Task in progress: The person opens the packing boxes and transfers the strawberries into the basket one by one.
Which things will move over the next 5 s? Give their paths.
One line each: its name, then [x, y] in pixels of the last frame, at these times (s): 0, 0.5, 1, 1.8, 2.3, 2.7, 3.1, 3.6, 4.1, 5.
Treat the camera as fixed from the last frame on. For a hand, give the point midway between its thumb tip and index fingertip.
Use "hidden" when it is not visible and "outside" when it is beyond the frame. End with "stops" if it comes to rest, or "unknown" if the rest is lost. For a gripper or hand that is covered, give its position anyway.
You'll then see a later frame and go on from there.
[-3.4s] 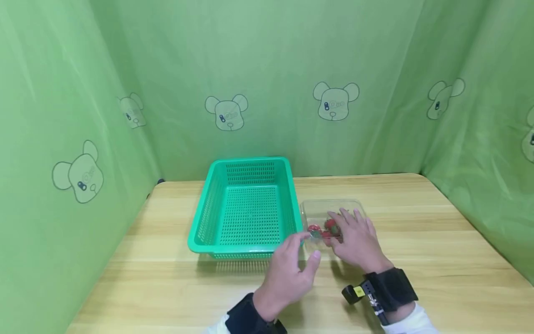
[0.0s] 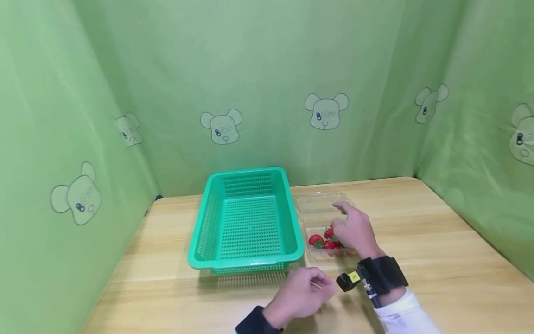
large red strawberry: [316, 241] [316, 241] [314, 240] [315, 240] [316, 236] [316, 232] [315, 229] [316, 224] [312, 220] [294, 219]
left hand: [345, 282] [232, 226] [211, 234] stops
right hand: [346, 211] [328, 231] [322, 240] [323, 240] [322, 235] [322, 231] [321, 228] [322, 223] [319, 219] [303, 217]

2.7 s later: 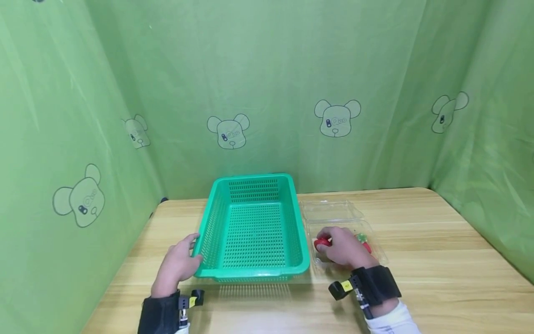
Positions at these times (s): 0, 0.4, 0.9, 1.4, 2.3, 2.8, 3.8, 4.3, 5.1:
large red strawberry: [322, 243] [321, 240] [322, 235] [318, 230] [300, 229] [291, 232] [282, 240] [280, 246] [276, 261]
right hand: [329, 242] [328, 238] [329, 233] [326, 229] [309, 227] [299, 231] [290, 241] [288, 247] [288, 247]

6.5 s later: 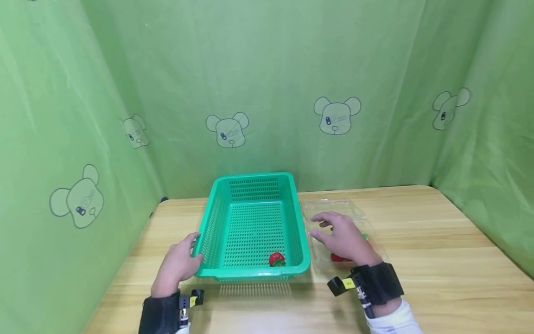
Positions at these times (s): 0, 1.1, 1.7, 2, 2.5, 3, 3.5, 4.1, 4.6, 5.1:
right hand: [324, 225] [343, 246] [341, 249] [341, 253] [340, 254] [339, 251] [339, 247] [338, 243] stops

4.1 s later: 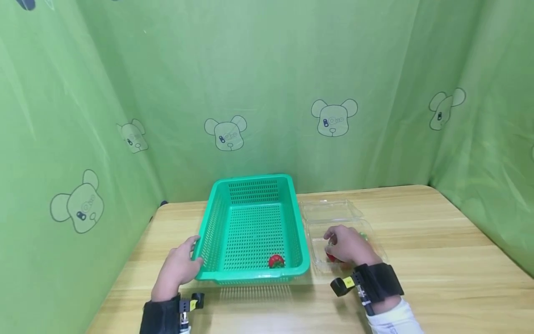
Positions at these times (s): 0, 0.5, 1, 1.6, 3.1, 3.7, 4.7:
small red strawberry: [332, 255] [331, 254] [331, 252] [330, 250] [324, 244] [320, 241] [311, 234]
right hand: [337, 244] [337, 242] [337, 241] [335, 238] [329, 232] [327, 228] [319, 226]

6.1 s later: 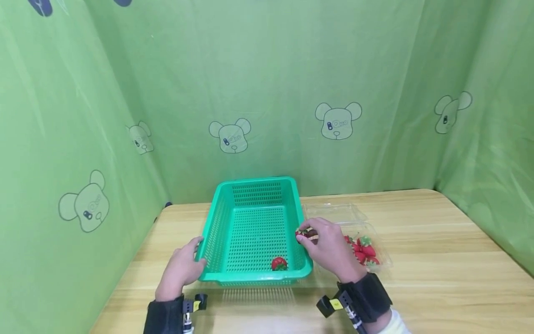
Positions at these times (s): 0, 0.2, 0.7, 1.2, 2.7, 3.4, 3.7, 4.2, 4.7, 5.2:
small red strawberry: [301, 236] [300, 237] [297, 241] [295, 243] [292, 248] [286, 264] stops
right hand: [310, 234] [309, 235] [305, 240] [302, 242] [299, 247] [301, 244] [305, 240] [313, 234] [322, 228] [334, 226]

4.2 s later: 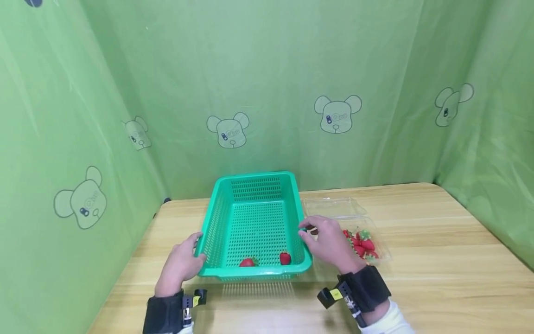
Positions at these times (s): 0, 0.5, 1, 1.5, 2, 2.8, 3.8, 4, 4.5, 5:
right hand: [312, 229] [321, 223] [334, 221] [340, 223] [343, 229] [343, 237] [343, 239] [342, 239] [341, 235] [340, 233]

